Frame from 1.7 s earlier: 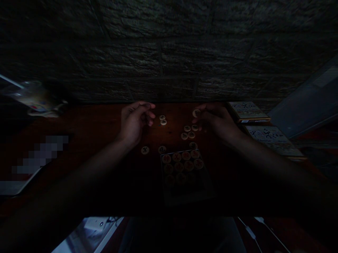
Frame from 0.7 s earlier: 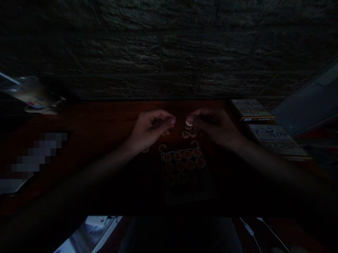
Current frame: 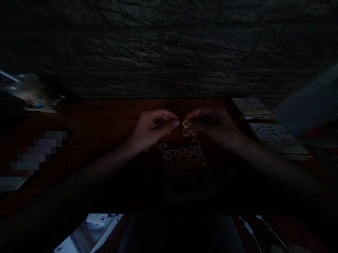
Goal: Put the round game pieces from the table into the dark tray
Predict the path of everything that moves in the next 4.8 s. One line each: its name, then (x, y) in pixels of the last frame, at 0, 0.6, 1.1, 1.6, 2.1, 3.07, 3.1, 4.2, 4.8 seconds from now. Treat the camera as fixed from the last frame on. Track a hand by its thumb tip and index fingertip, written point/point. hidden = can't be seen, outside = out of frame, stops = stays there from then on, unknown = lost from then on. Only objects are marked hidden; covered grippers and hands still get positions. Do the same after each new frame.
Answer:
round wooden game piece: (186, 124) (182, 127) (189, 118) (203, 106) (206, 104) (209, 101) (209, 101) (206, 103) (201, 108)
left hand: (181, 124)/(179, 121) (183, 129)/(183, 127) (176, 117)/(177, 119) (162, 105)/(163, 110) (159, 104)/(161, 109) (151, 100)/(153, 103) (151, 100)/(153, 103) (153, 102)/(156, 105) (161, 107)/(164, 112)
right hand: (184, 125)/(184, 121) (183, 128)/(180, 123) (188, 116)/(189, 119) (201, 100)/(204, 105) (204, 99)/(208, 104) (206, 94)/(209, 103) (206, 95)/(209, 103) (203, 98)/(205, 105) (196, 103)/(199, 111)

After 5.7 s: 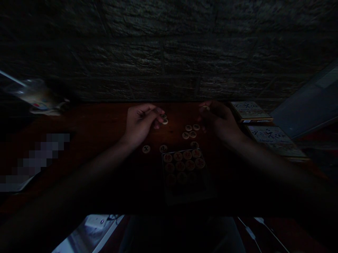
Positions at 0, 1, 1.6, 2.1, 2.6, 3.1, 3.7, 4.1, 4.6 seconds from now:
round wooden game piece: (205, 108) (207, 106) (210, 107) (207, 107) (195, 114) (187, 125) (181, 128) (182, 129) (182, 132)
left hand: (161, 110)/(164, 114) (161, 110)/(164, 115) (160, 110)/(163, 114) (153, 102)/(156, 107) (164, 112)/(166, 117) (184, 133)/(184, 123) (183, 132)/(183, 126) (185, 130)/(184, 129) (184, 128)/(183, 130)
right hand: (197, 106)/(199, 108) (200, 103)/(202, 105) (208, 95)/(209, 110) (205, 105)/(206, 109) (190, 113)/(192, 115) (185, 125)/(185, 120) (183, 131)/(182, 126) (180, 136)/(180, 130) (183, 130)/(180, 131)

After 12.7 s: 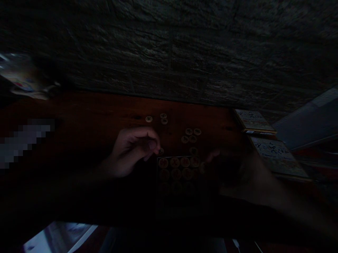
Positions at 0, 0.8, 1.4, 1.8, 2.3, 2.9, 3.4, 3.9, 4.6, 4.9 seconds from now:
left hand: (159, 141)/(159, 151) (158, 142)/(159, 151) (158, 134)/(157, 145) (155, 126)/(155, 134) stops
right hand: (211, 183)/(204, 171) (209, 177)/(200, 174) (212, 148)/(203, 142) (204, 151)/(196, 145) (204, 152)/(192, 146) (205, 154)/(192, 151) (204, 155)/(194, 149) (204, 155)/(193, 148) (204, 155)/(194, 150) (204, 155)/(194, 151)

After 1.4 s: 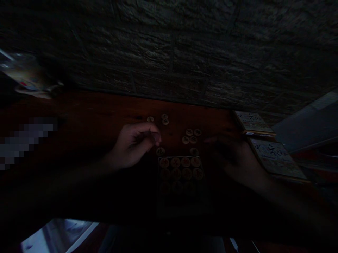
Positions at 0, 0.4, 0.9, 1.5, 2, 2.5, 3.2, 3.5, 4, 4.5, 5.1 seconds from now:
left hand: (159, 135)/(158, 145) (156, 127)/(157, 135) stops
right hand: (212, 149)/(203, 143) (205, 152)/(196, 145) (204, 153)/(193, 146) (205, 154)/(192, 151) (204, 155)/(194, 150) (204, 156)/(194, 148) (204, 156)/(194, 150) (204, 156)/(195, 151) (205, 155)/(195, 148) (211, 150)/(200, 145) (207, 154)/(197, 148)

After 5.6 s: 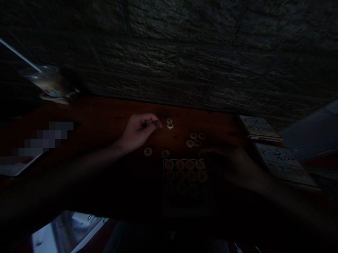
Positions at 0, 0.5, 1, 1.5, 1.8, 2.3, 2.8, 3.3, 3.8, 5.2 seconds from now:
round wooden game piece: (148, 152) (148, 152) (148, 152) (148, 152) (148, 152) (148, 152) (148, 150) (149, 149) (152, 142) (153, 145)
left hand: (160, 123)/(161, 129) (159, 125)/(159, 129) (162, 149)/(167, 147) (156, 153)/(171, 146) (145, 159)/(162, 146) (148, 158)/(161, 150) (148, 158)/(161, 150) (148, 159)/(158, 153) (153, 147)/(160, 143) (155, 119)/(154, 123)
right hand: (209, 158)/(199, 154) (209, 158)/(200, 154) (208, 156)/(202, 154) (208, 156)/(202, 151) (208, 157)/(202, 151) (208, 157)/(201, 151) (208, 158)/(201, 152) (209, 157)/(201, 151) (208, 157)/(201, 153) (210, 142)/(204, 141)

